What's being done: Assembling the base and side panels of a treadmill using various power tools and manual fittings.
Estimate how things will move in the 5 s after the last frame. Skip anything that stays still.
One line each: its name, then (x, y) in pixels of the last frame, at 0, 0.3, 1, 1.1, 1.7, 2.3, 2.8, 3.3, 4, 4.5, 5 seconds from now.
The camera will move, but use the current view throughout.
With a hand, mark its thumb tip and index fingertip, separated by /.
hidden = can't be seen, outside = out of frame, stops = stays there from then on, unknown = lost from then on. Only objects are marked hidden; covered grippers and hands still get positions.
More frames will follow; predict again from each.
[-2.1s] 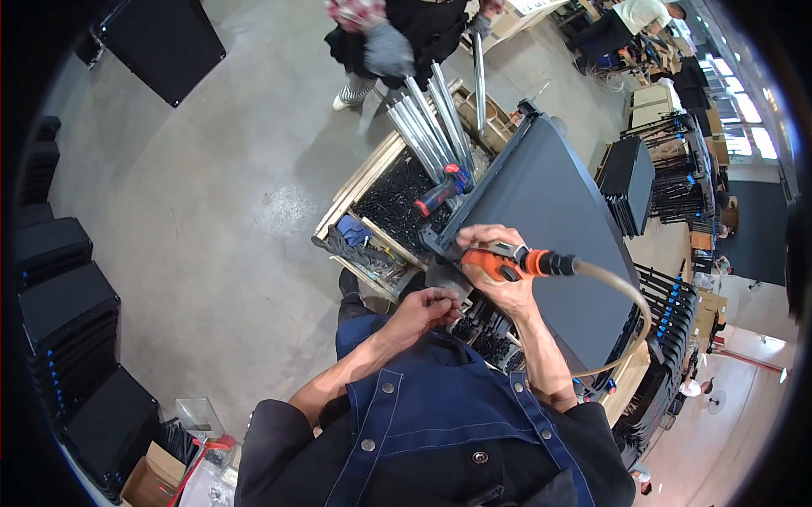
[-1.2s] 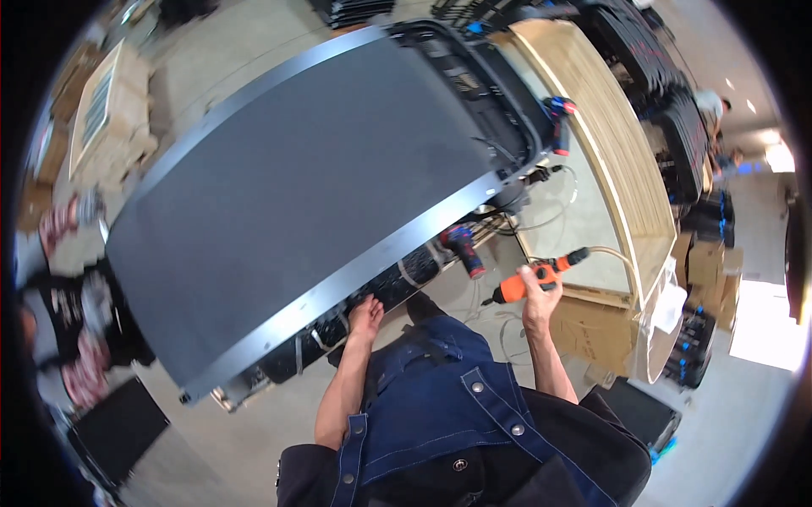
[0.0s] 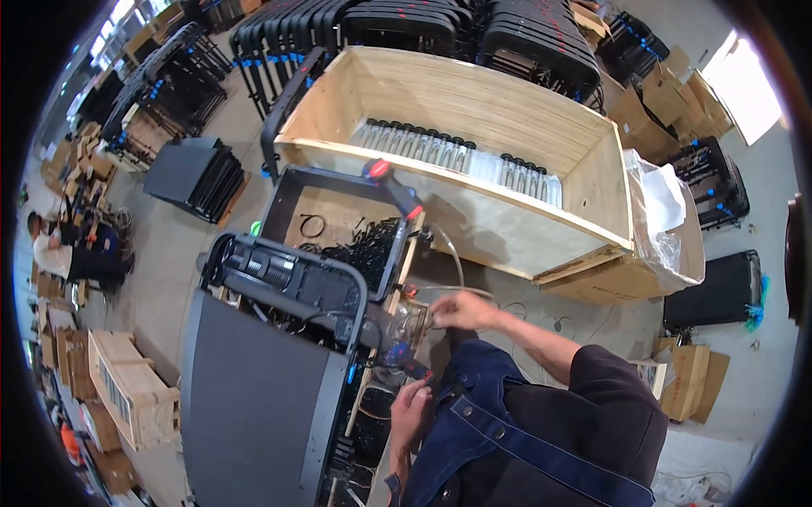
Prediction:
steel roller with black pulley: hidden hidden (504, 204) (507, 202) (495, 210) (499, 156) (406, 244) (389, 314) (369, 280) (369, 310) (267, 367)
small black drive belt: hidden hidden hidden hidden hidden hidden hidden (331, 262) (345, 262) (365, 297) (260, 257)
left hand: (422, 392)/(423, 383) (468, 245)/(462, 240) (480, 182)/(477, 180) (482, 180)/(479, 178) (484, 178)/(480, 173) (487, 168)/(482, 169) (366, 232)/(355, 213) (388, 310)/(384, 306) (373, 278)/(356, 284) (374, 303)/(352, 304) (264, 253)/(253, 264)
right hand: (439, 317)/(433, 308) (495, 165)/(490, 163) (501, 184)/(508, 183) (507, 179)/(515, 180) (501, 206)/(507, 207) (500, 162)/(502, 162) (448, 242)/(442, 252) (332, 269)/(339, 262) (344, 242)/(347, 248) (386, 289)/(379, 281) (274, 268)/(260, 262)

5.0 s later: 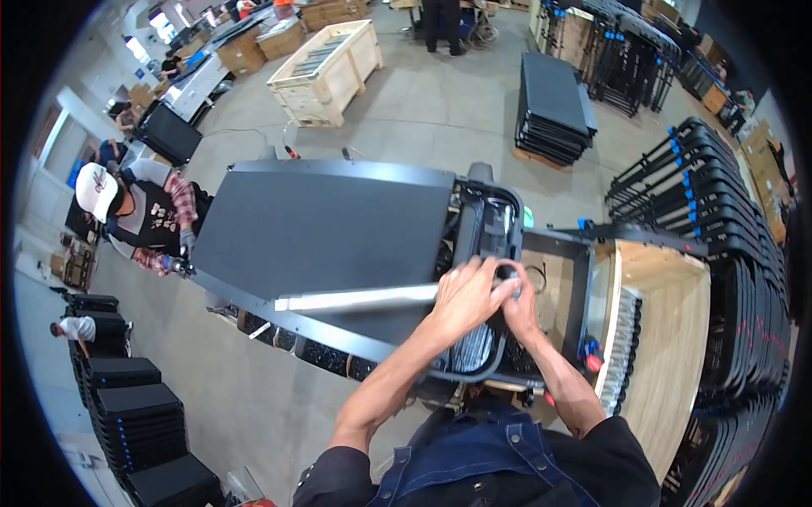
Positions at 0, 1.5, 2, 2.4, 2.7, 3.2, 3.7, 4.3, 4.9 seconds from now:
left hand: (512, 287)/(498, 267) (390, 371)/(386, 369) (409, 375)/(408, 375) (423, 373)/(415, 370) (434, 370)/(427, 369) (433, 365)/(420, 361) (431, 363)/(418, 363) (415, 365)/(414, 361) (431, 351)/(439, 350)
right hand: (496, 286)/(499, 264) (413, 162)/(426, 171) (459, 169)/(473, 182) (484, 175)/(493, 190) (484, 173)/(493, 189) (500, 184)/(505, 185) (507, 354)/(514, 354) (520, 347)/(521, 349) (466, 373)/(468, 369)

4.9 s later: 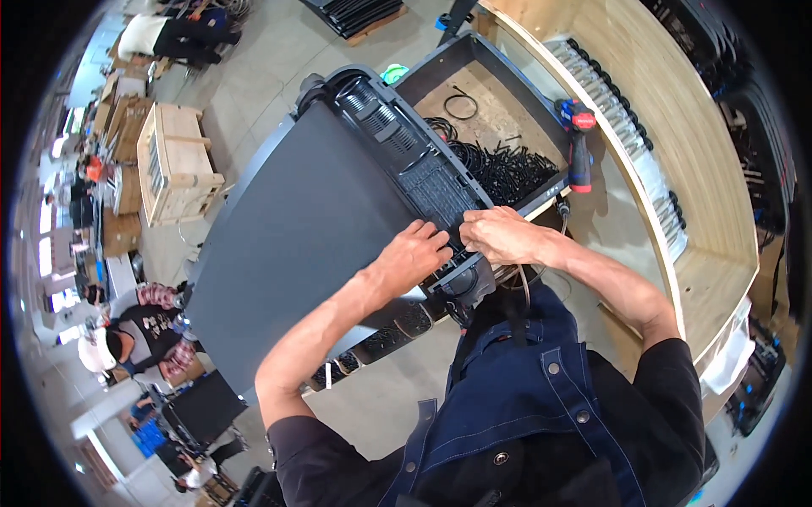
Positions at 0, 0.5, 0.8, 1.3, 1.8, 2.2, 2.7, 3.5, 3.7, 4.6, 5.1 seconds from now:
blue cordless drill with long bit: (579, 134) (579, 134) (579, 134) (578, 130) (586, 239) (579, 230) (572, 209) (555, 192) (561, 188) (574, 133) (574, 133)
left hand: (430, 260)/(436, 254) (426, 278)/(434, 264) (435, 271)/(435, 257) (438, 269)/(436, 262) (434, 274)/(433, 267) (434, 276)/(433, 268) (432, 277)/(435, 265) (377, 255)/(360, 246) (381, 273)/(360, 262) (388, 280)/(364, 264) (333, 359)/(301, 341)
right hand: (480, 247)/(478, 242) (472, 258)/(465, 251) (475, 260)/(466, 254) (570, 144)/(585, 135) (580, 263)/(578, 244) (574, 259)/(569, 244) (569, 237)/(566, 224) (563, 223)/(547, 206) (567, 216)/(554, 198) (579, 182)/(589, 159) (400, 356)/(400, 336)

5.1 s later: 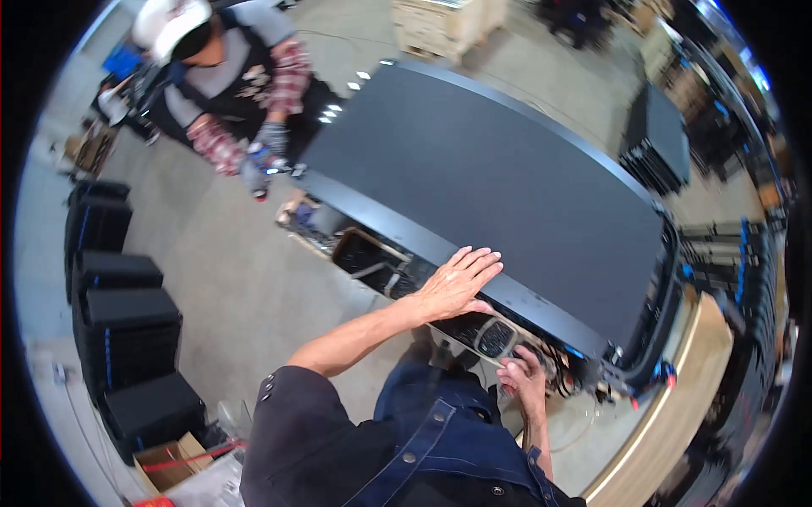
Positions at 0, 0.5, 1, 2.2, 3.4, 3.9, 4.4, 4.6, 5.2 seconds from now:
treadmill base with running belt: (488, 209) (492, 189) (543, 196) (523, 247) (532, 231) stops
blue cordless drill with short bit: (526, 378) (526, 378) (526, 378) (526, 378) (526, 378) (521, 363) (524, 377) (539, 407) (552, 393)
left hand: (490, 307)/(501, 266) (414, 245)/(435, 227) (403, 114)/(462, 31) (500, 130)/(506, 119) (412, 201)/(412, 195) (461, 309)/(464, 302) (473, 348)/(477, 337) (472, 349)/(473, 340) (475, 341)/(475, 336)
right hand: (515, 365)/(519, 351) (539, 310)/(530, 303) (634, 379)/(613, 328) (503, 361)/(500, 349) (508, 349)/(508, 341) (509, 375)/(520, 374) (523, 392)/(536, 376) (545, 429)/(541, 399) (541, 410)/(544, 397)

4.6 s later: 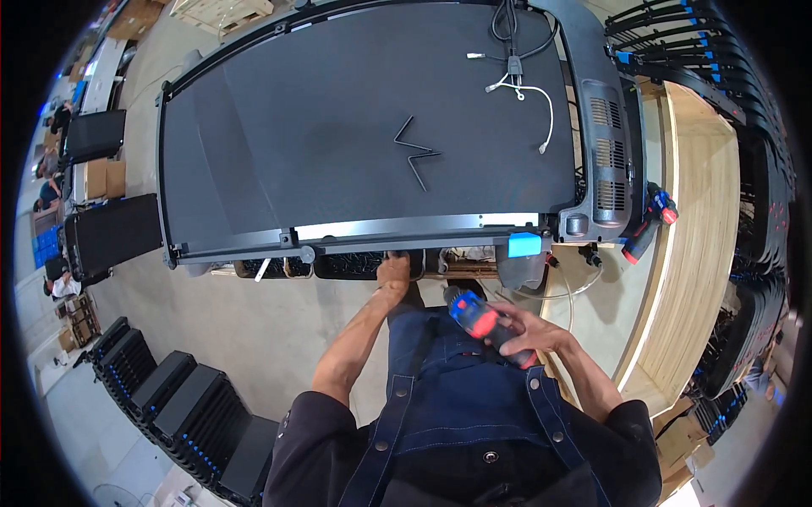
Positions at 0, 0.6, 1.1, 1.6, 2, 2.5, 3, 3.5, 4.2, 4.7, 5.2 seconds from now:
blue cordless drill with short bit: (482, 319) (488, 297) (487, 293) (501, 292) (532, 265) (558, 264) (575, 263) (575, 260) (556, 235) (549, 230) (539, 233)
black L-shaped bracket: (417, 166) (417, 166) (417, 166) (417, 166) (417, 166) (434, 196) (453, 218) (472, 220) (492, 214) stops
left hand: (409, 267)/(405, 258) (401, 261)/(399, 256) (401, 280)/(405, 272) (414, 269)/(412, 251) (415, 209)/(402, 182) (426, 183)/(432, 171) (446, 212)/(435, 210) (455, 218)/(451, 224) (475, 203)/(472, 198) stops
right hand: (497, 346)/(488, 304) (481, 325)/(484, 304) (480, 327)/(481, 300) (493, 322)/(495, 297) (509, 298)/(512, 266) (534, 294)/(538, 262) (550, 291)/(554, 259) (552, 291)/(557, 255) (572, 269)/(576, 250) (570, 262)/(564, 234) (559, 258)/(554, 231)

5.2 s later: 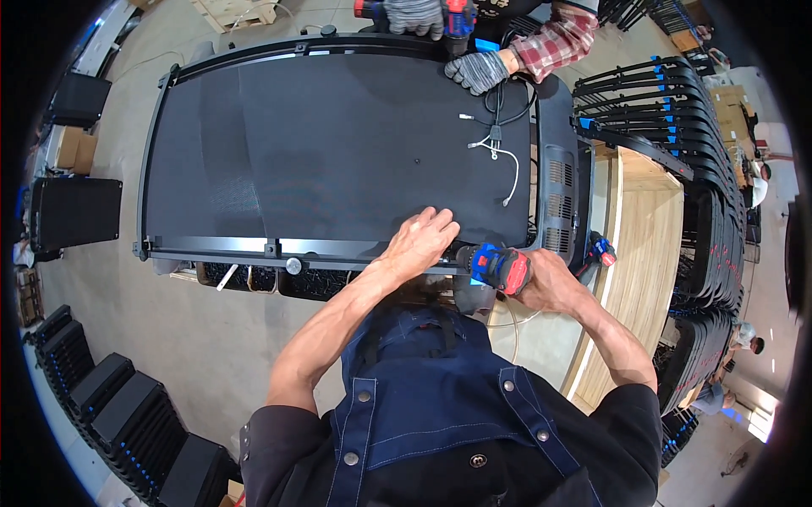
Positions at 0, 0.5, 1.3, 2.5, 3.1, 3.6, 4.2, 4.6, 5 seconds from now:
blue cordless drill with short bit: (496, 267) (487, 264) (505, 296) (510, 297) (498, 296) (505, 312) (495, 280) (495, 280) (484, 291)
small black screw: (417, 161) (417, 161) (415, 146) hidden (434, 262) (449, 272) hidden hidden hidden
left hand: (442, 239)/(444, 235) (443, 241)/(446, 237) (410, 160)/(413, 158) (407, 198)/(413, 194) (416, 252)/(426, 255) (435, 263)/(446, 272) (452, 272)/(467, 281) (457, 287)/(470, 297) (348, 296)/(343, 282)
right hand: (512, 288)/(509, 266) (520, 282)/(503, 252) (506, 320)/(511, 290) (498, 326)/(504, 295) (484, 325)/(490, 296) (492, 337)/(499, 317) (514, 301)/(503, 270) (518, 297)/(504, 265) (512, 303)/(483, 268)

